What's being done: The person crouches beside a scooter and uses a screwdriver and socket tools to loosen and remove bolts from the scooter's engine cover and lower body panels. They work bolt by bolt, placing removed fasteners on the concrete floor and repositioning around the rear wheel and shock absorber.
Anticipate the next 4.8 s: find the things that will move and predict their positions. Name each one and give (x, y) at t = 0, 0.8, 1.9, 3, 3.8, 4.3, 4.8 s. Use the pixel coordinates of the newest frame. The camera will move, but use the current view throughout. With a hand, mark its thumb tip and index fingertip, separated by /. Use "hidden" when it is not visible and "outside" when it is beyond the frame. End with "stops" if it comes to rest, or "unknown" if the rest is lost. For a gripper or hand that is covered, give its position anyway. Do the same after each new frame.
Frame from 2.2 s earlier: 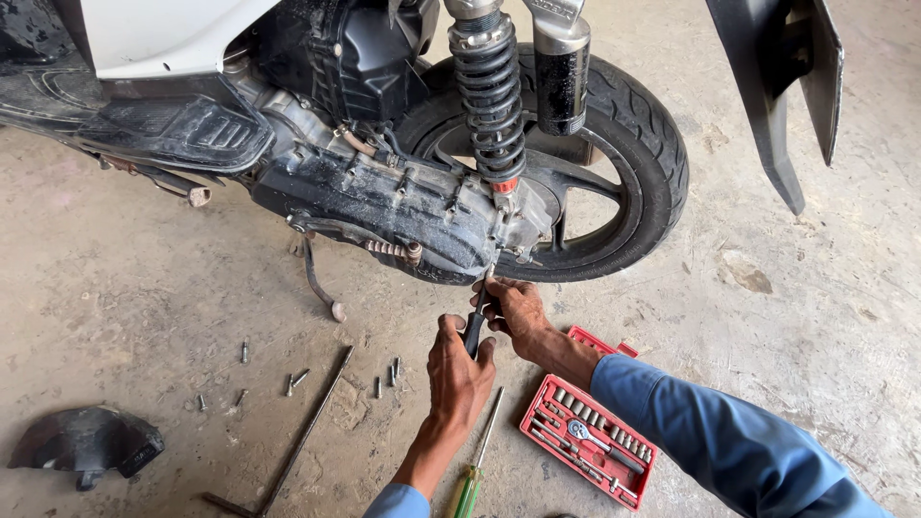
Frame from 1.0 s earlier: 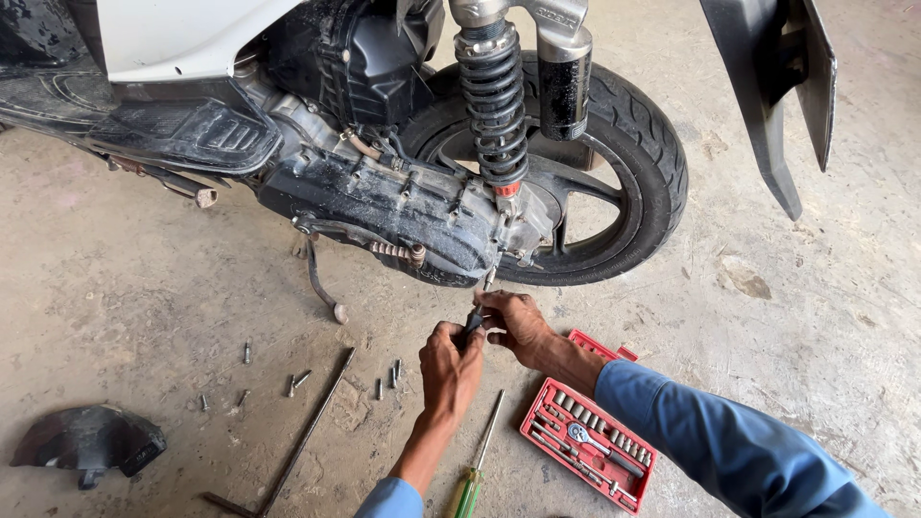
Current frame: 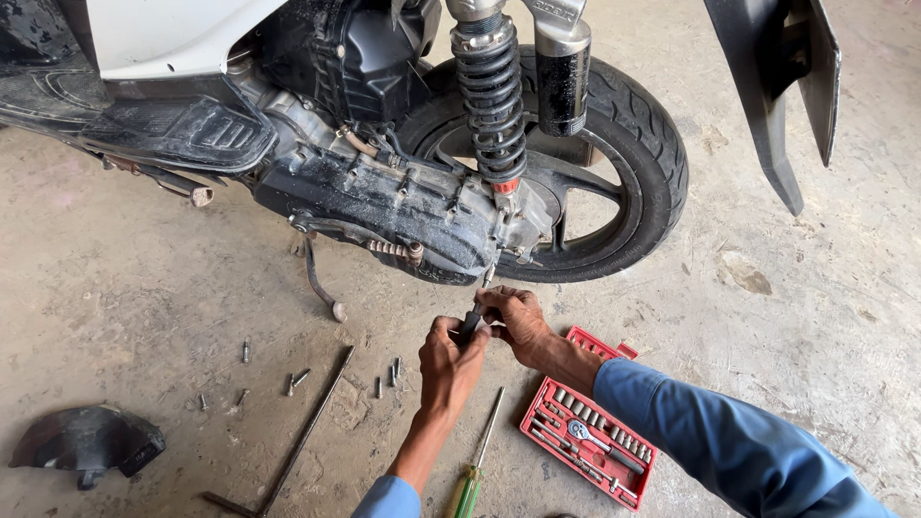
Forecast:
black-handled socket driver: (475, 312) (481, 310) (482, 309) (474, 336) (417, 347) (441, 339) (432, 349)
small steel bolt: hidden hidden hidden hidden (432, 359) (394, 404) (394, 404)
left hand: (482, 324)/(470, 336) (492, 331)/(478, 340) (494, 322)/(475, 329) (470, 342)/(475, 362) (420, 345)/(417, 364) (442, 341)/(444, 354) (434, 358)/(439, 371)
right hand: (480, 295)/(480, 302) (478, 290)/(485, 303) (477, 289)/(489, 303) (497, 268)/(495, 279) (444, 356)/(446, 364) (494, 270)/(491, 261) (511, 254)/(495, 250)

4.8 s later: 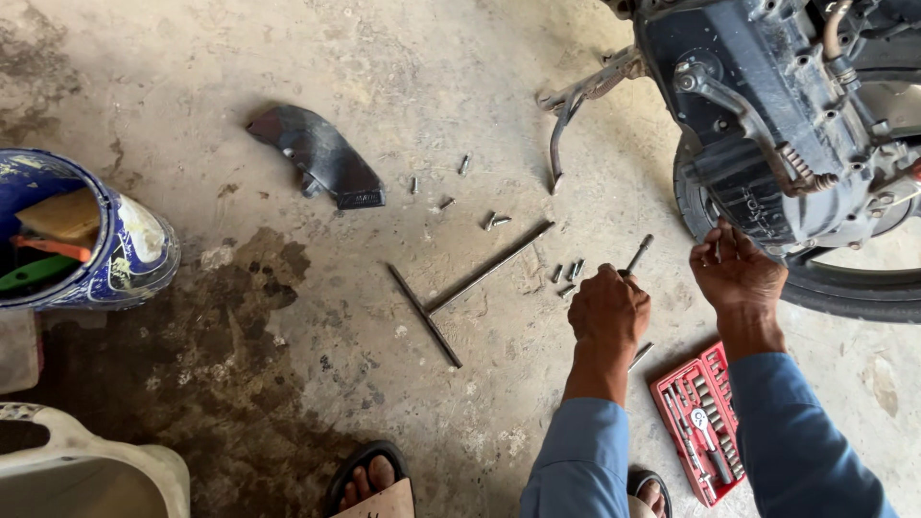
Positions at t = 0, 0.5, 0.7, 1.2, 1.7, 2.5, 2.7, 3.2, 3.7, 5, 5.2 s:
black-handled socket driver: (627, 269) (658, 269) (660, 265) (630, 260) (607, 259) (574, 241) (576, 234) (574, 232) (581, 222) (663, 243) (679, 236)
left hand: (630, 278)/(614, 291) (656, 280)/(639, 290) (656, 275)/(639, 280) (635, 264)/(614, 272) (604, 266)/(599, 279) (574, 245)/(566, 256) (574, 237)/(566, 248) (575, 232)/(568, 244) (582, 230)/(573, 244) (668, 252)/(647, 249) (691, 257)/(670, 257)
right hand: (752, 232)/(736, 218) (756, 236)/(743, 225) (746, 238)/(734, 220) (699, 224)/(696, 221) (693, 224)/(696, 235) (669, 225)/(671, 215) (672, 225)/(672, 214) (641, 208)/(631, 187) (649, 222)/(628, 186) (682, 235)/(660, 234) (685, 231)/(664, 233)

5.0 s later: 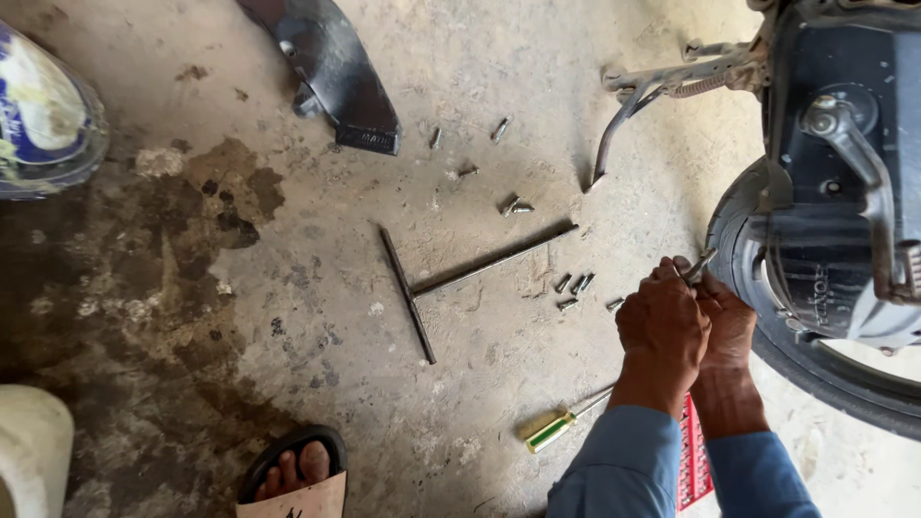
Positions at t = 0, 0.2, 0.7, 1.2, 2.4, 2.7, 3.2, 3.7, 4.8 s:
black-handled socket driver: (691, 275) (714, 275) (725, 278) (732, 275) (731, 276) (731, 279) (732, 280) (741, 277) (692, 271)
left hand: (697, 289)/(673, 277) (720, 302)/(694, 293) (735, 310)/(697, 288) (739, 321)/(707, 278) (725, 303)/(700, 277) (729, 308)/(702, 284) (710, 265)/(713, 285) (723, 292)/(714, 274) (686, 275)/(670, 262)
right hand: (712, 271)/(689, 262) (722, 270)/(698, 265) (743, 270)/(727, 268) (750, 266)/(737, 256) (752, 258)/(737, 257) (751, 265)/(737, 263) (749, 268)/(735, 267) (760, 267)/(747, 261) (748, 239)/(731, 243)

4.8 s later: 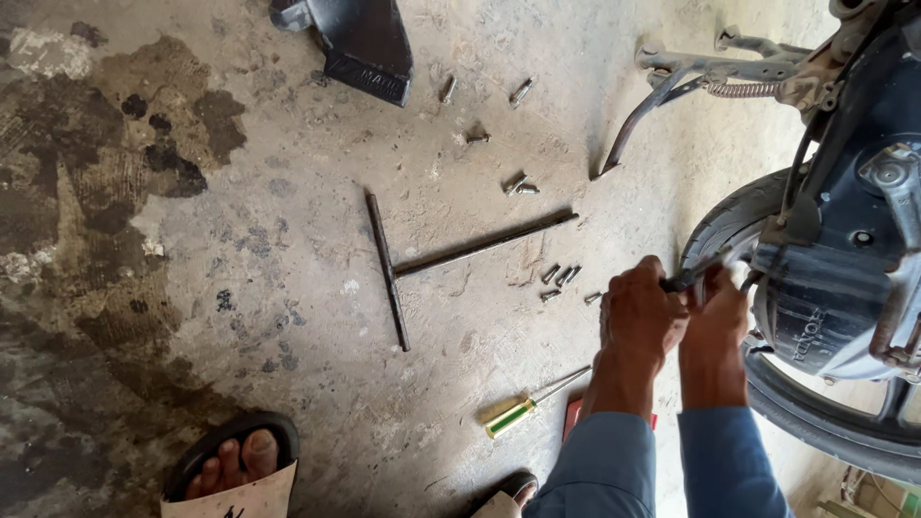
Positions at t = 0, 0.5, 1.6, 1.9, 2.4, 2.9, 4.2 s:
black-handled socket driver: (681, 281) (720, 296) (736, 290) (732, 288) (733, 288) (741, 293) (846, 335)
left hand: (684, 291)/(669, 273) (721, 321)/(706, 295) (722, 311)/(722, 280) (720, 322)/(705, 290) (722, 312)/(704, 280) (716, 299)/(685, 298) (662, 283)/(653, 276)
right hand: (735, 255)/(718, 255) (734, 299)/(707, 286) (734, 293)/(723, 287) (734, 284)/(719, 276) (737, 277)/(716, 270) (729, 290)/(698, 280) (677, 271)/(658, 258)

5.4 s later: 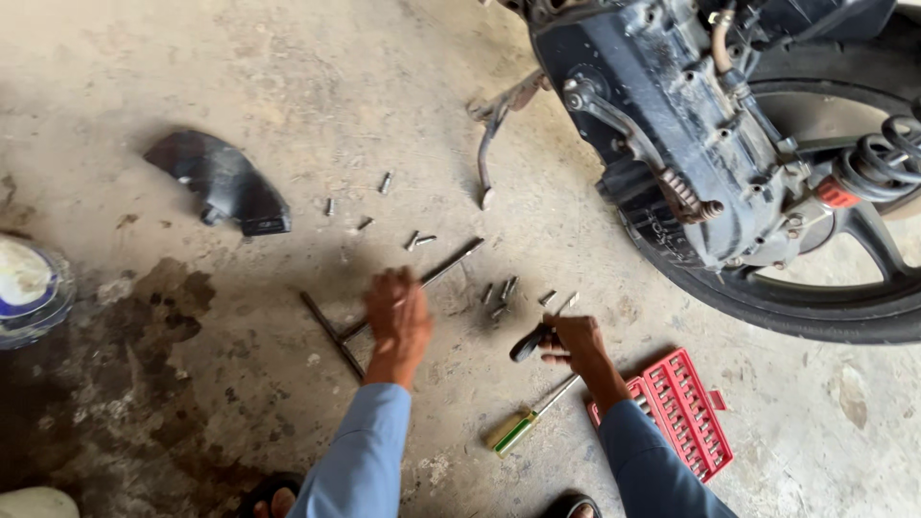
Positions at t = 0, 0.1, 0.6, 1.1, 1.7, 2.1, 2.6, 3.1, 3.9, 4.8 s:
T-handle socket wrench: (416, 286) (405, 294) (415, 285) (544, 275) (592, 270) (568, 280) (571, 277) (568, 263) (546, 277) (552, 273)
left hand: (430, 306)/(407, 273) (389, 324)/(374, 287) (401, 299)/(393, 289) (530, 310)/(529, 293) (519, 268)/(461, 250) (496, 265)/(515, 303) (500, 264)/(515, 296) (528, 272)/(528, 312) (505, 264)/(509, 286) (495, 269)/(511, 316)
right hand: (539, 308)/(535, 320) (534, 321)/(531, 337) (491, 295)/(495, 310) (569, 232)/(556, 227) (622, 222)/(600, 219) (623, 229)/(603, 226) (627, 227)/(608, 224) (617, 222)/(597, 218) (496, 335)/(505, 305) (483, 340)/(487, 331)

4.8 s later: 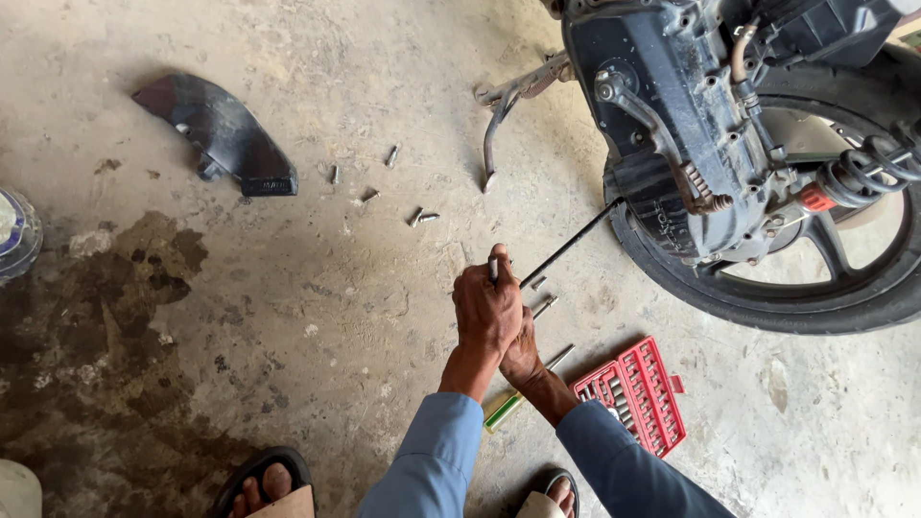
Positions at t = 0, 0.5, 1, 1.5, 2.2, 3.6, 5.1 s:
black-handled socket driver: (534, 314) (534, 314) (534, 314) (534, 314) (534, 314) (534, 314) (546, 274)
T-handle socket wrench: (555, 256) (552, 255) (546, 251) (536, 235) (522, 255) (477, 268) (389, 289)
left hand: (501, 249)/(510, 296) (463, 258)/(500, 285) (450, 245)/(455, 283) (468, 305)/(451, 259) (409, 258)/(404, 290) (369, 254)/(375, 279) (509, 208)/(497, 193)
right hand: (478, 320)/(481, 312) (503, 291)/(495, 328) (534, 252)/(524, 258) (505, 232)/(499, 247) (536, 229)/(522, 235) (485, 252)/(477, 261) (553, 261)/(542, 268)

